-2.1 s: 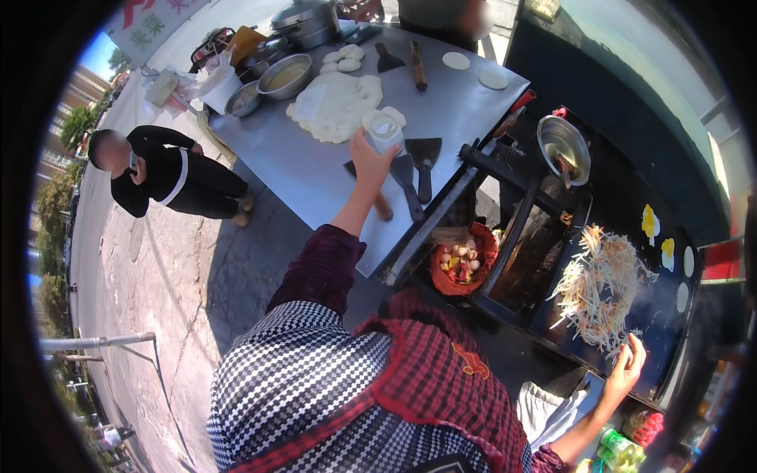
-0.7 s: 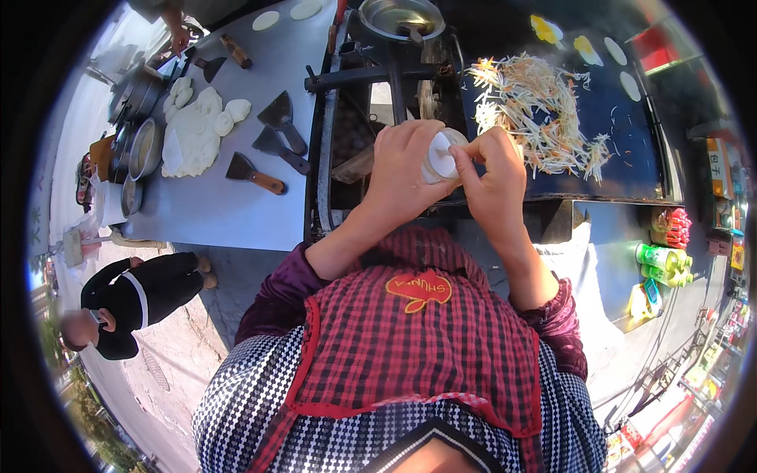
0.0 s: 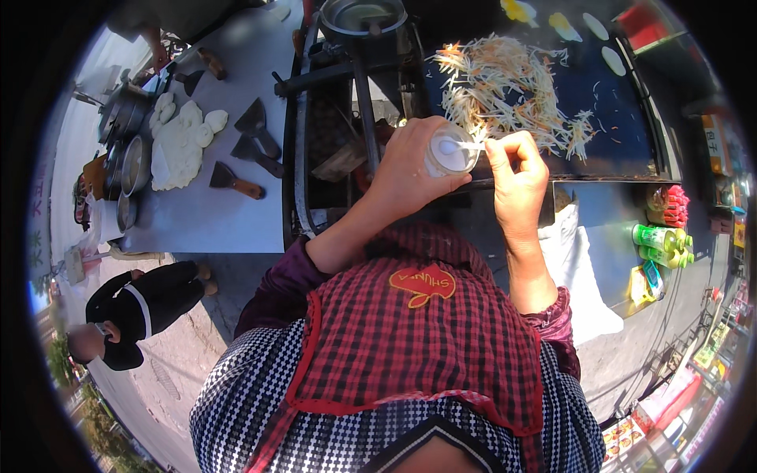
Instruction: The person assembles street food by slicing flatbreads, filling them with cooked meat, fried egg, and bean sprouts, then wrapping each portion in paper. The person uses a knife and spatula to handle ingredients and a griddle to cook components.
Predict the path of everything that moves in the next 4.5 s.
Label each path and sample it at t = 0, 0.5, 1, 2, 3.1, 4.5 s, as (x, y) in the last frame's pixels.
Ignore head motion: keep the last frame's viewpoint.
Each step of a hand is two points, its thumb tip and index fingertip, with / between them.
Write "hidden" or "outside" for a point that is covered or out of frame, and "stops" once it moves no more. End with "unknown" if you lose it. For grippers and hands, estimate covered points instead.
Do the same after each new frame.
small clear seasoning jar: (451, 151) (445, 150) (437, 143) (433, 149) (251, 230) (192, 222)
small white plastic spoon: (462, 145) (461, 141) (461, 137) (531, 112) hidden hidden
left hand: (465, 183)/(446, 124) (458, 174)/(437, 123) (452, 166)/(431, 119) (444, 175)/(425, 126) (266, 233)/(238, 219) (200, 223)/(182, 213)
right hand: (484, 142)/(495, 154) (476, 133)/(485, 146) (472, 124)/(481, 141) (559, 108)/(558, 122) (248, 230)/(256, 227) (188, 222)/(186, 219)

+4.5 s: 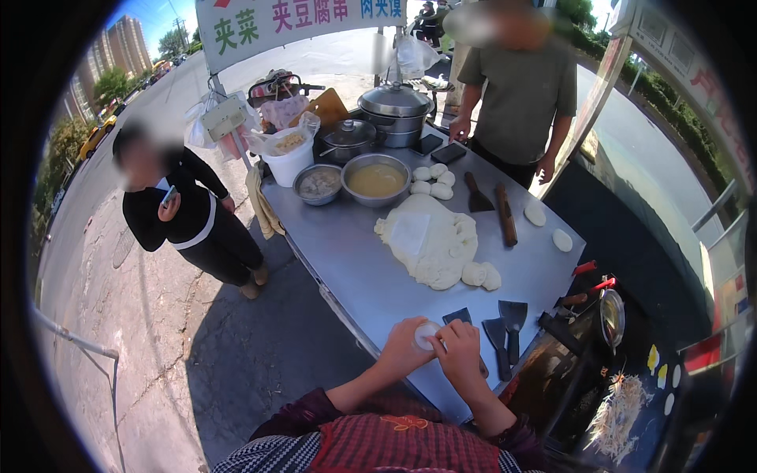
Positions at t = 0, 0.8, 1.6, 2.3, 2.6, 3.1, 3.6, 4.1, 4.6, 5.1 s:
small clear seasoning jar: (427, 336) (501, 385) (590, 456) (595, 454) (595, 452) (593, 450) (588, 444) (409, 336) (396, 286) (396, 286)
small white plastic spoon: hidden (506, 389) (599, 456) (607, 453) (606, 451) (622, 448) (600, 449) (405, 329) (390, 276) hidden
spatula with brown wooden handle: (459, 322) (459, 322) (459, 322) (459, 322) (459, 322) (459, 322) (459, 322) (459, 322) (460, 337) (423, 315)
wide metal spatula with dark handle: (513, 326) (513, 326) (513, 326) (513, 326) (513, 326) (513, 326) (513, 326) (513, 326) (513, 308) (578, 384)
left hand: (436, 348)/(425, 317) (496, 400)/(514, 368) (583, 471)/(600, 444) (587, 469)/(604, 442) (588, 467)/(604, 440) (586, 464)/(600, 439) (583, 459)/(596, 431) (423, 339)/(399, 318) (471, 366)/(470, 348) (420, 343)/(421, 325)
right hand: (433, 337)/(440, 337) (506, 391)/(512, 399) (607, 455)/(603, 460) (612, 454)/(609, 458) (615, 450)/(611, 455) (629, 449)/(625, 453) (601, 449)/(606, 449) (507, 366)/(516, 359) (497, 330)/(512, 327) (560, 404)/(567, 398)

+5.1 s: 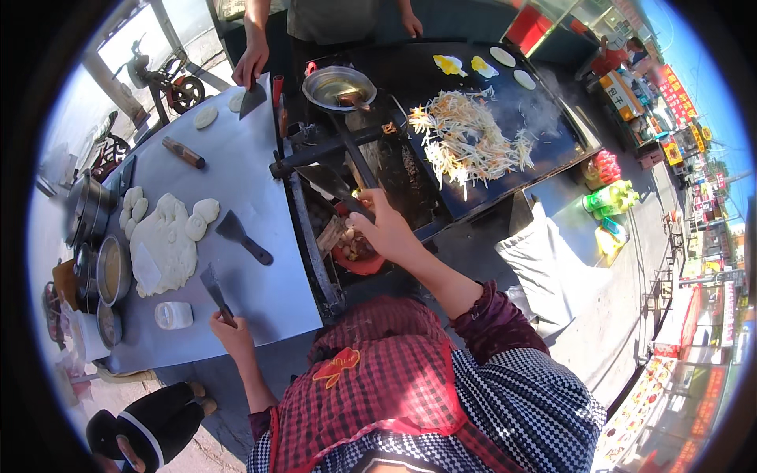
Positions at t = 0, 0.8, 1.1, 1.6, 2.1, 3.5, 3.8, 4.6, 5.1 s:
spatula with brown wooden handle: (218, 296) (452, 137) (419, 121) (435, 138) hidden (442, 176) (440, 137) (420, 100) (447, 168)
wide metal spatula with dark handle: (332, 188) (529, 130) (460, 95) (472, 109) (500, 88) (501, 134) (441, 79) (439, 84) (493, 144)
pile of shredded vegetables and sprouts: (467, 138) (463, 123) (427, 114) (429, 121) (423, 130) (426, 129) (406, 112) (404, 119) (416, 122)
left hand: (234, 316)/(219, 307) (445, 148)/(441, 139) (415, 130)/(412, 120) (436, 160)/(431, 147) (464, 92)/(458, 89) (433, 191)/(434, 173) (435, 147)/(433, 134) (423, 119)/(415, 115) (442, 195)/(443, 174)
right hand: (354, 215)/(362, 198) (541, 137)/(536, 126) (463, 104)/(457, 94) (478, 131)/(473, 118) (502, 99)/(505, 100) (508, 147)/(500, 135) (445, 83)/(439, 80) (446, 97)/(443, 91) (506, 174)/(500, 158)

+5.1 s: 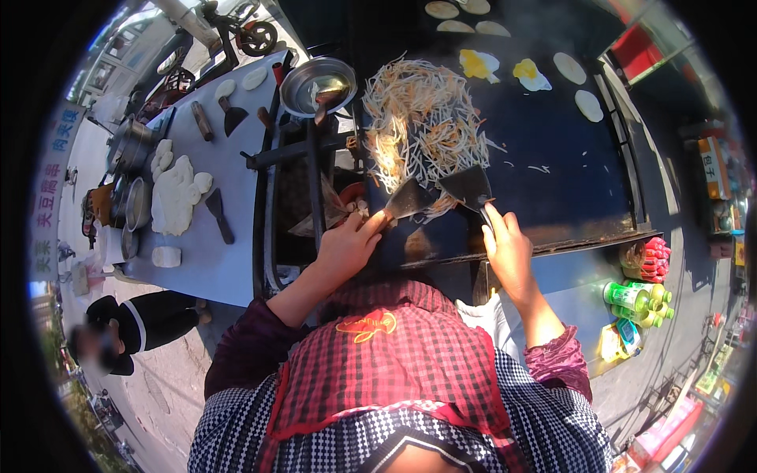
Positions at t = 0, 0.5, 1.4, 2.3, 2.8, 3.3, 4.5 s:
spatula with brown wooden handle: (400, 205) (428, 150) (534, 159) (517, 86) (529, 98) hidden (441, 88)
wide metal spatula with dark handle: (471, 190) (467, 166) (554, 186) (550, 88) (574, 105) (558, 99) (544, 93)
fried egg with small yolk patch: (531, 74) (531, 74) (531, 74) (526, 73) (553, 92) (543, 107) (543, 107)
left hand: (378, 235)/(386, 213) (391, 160)/(413, 146) (515, 152)/(525, 144) (509, 93)/(505, 82) (512, 100)/(508, 97) (479, 115)/(470, 107) (413, 108)/(416, 101)
right hand: (486, 230)/(486, 208) (488, 195)/(482, 175) (564, 201)/(567, 186) (560, 100)/(561, 89) (586, 118)/(587, 106) (560, 107)/(559, 94) (571, 121)/(574, 105)

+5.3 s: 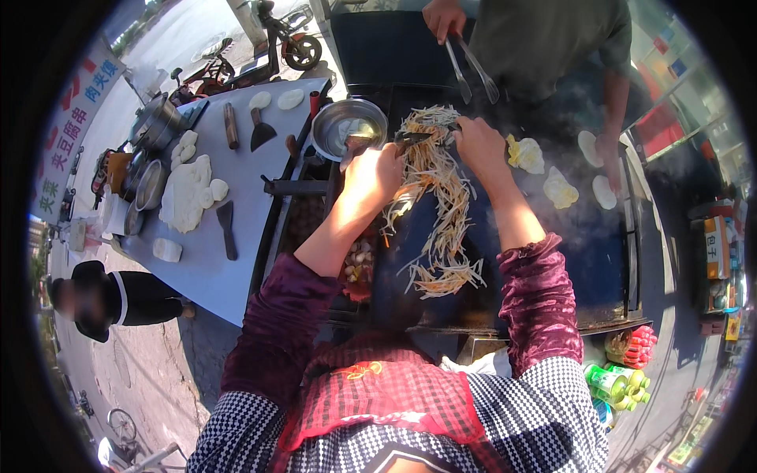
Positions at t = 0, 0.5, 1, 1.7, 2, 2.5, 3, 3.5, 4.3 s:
spatula with brown wooden handle: (408, 141) (414, 193) (397, 250) (367, 261) (351, 269) stops
wide metal spatula with dark handle: (450, 134) (460, 176) (452, 254) (417, 302) stops
narrow dark scraper spatula: (227, 227) (227, 227) (227, 227) (227, 227) (227, 227) (227, 227) (227, 227) (227, 227) (257, 211)
white cloth cover: (483, 364) (483, 364) (483, 364) (496, 415) (476, 415) (485, 416) (476, 415) stops
round golden flatbread: hidden hidden hidden hidden (493, 374) (490, 366) (494, 377) (283, 317) (204, 246)
round flatbread with pale center: hidden hidden hidden hidden (491, 390) (428, 380) (359, 363) (296, 340) (223, 266)
pile of shredded vegetables and sprouts: (434, 189) (439, 192) (431, 192) (438, 209) stops
left hand: (401, 160)/(395, 153) (404, 204)/(400, 196) (371, 275)/(382, 256) (332, 267)/(335, 253) (461, 376)/(479, 371) (480, 349)/(508, 339) (490, 380)/(497, 343) (262, 314)/(264, 303) (239, 285)/(234, 273)
right hand: (457, 134)/(459, 122) (475, 192)/(480, 177) (460, 291)/(469, 271) (473, 357)/(485, 350) (480, 404)/(481, 405) (485, 397)/(488, 400) (521, 392)/(508, 368) (325, 319)/(317, 304) (265, 232)/(274, 222)

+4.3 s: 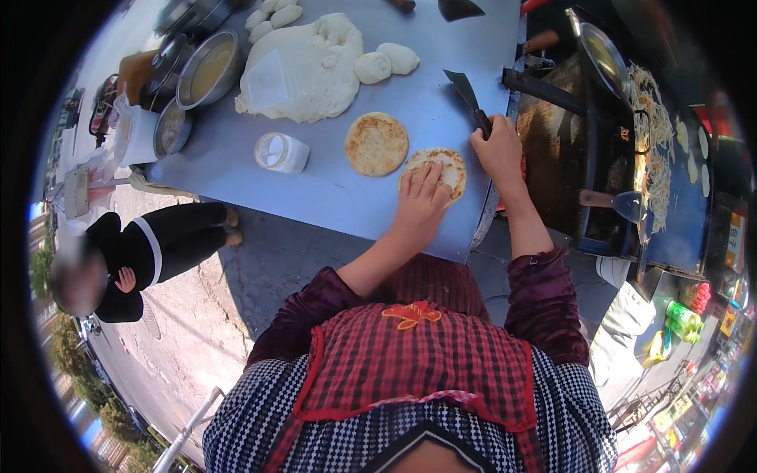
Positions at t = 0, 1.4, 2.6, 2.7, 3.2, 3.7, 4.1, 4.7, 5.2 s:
narrow dark scraper spatula: (468, 101) (492, 182) (492, 191) (486, 191) (492, 201) (480, 206) (474, 211) (600, 292) (697, 300)
round flatbread with pale center: (434, 176) (453, 167) (467, 174) (468, 172) (469, 174) (471, 169) (468, 172) (632, 229) (735, 283)
left hand: (441, 204)/(442, 187) (448, 177)/(447, 144) (466, 186)/(458, 147) (469, 189)/(458, 147) (467, 199)/(461, 153) (472, 187)/(461, 148) (471, 175)/(460, 141) (585, 276)/(589, 95) unknown
right hand: (477, 130)/(488, 119) (502, 208)/(493, 211) (497, 200)/(495, 210) (486, 194)/(484, 206) (498, 211)/(494, 220) (482, 215)/(479, 222) (474, 213)/(469, 221) (611, 282)/(578, 284) (708, 288)/(691, 289)

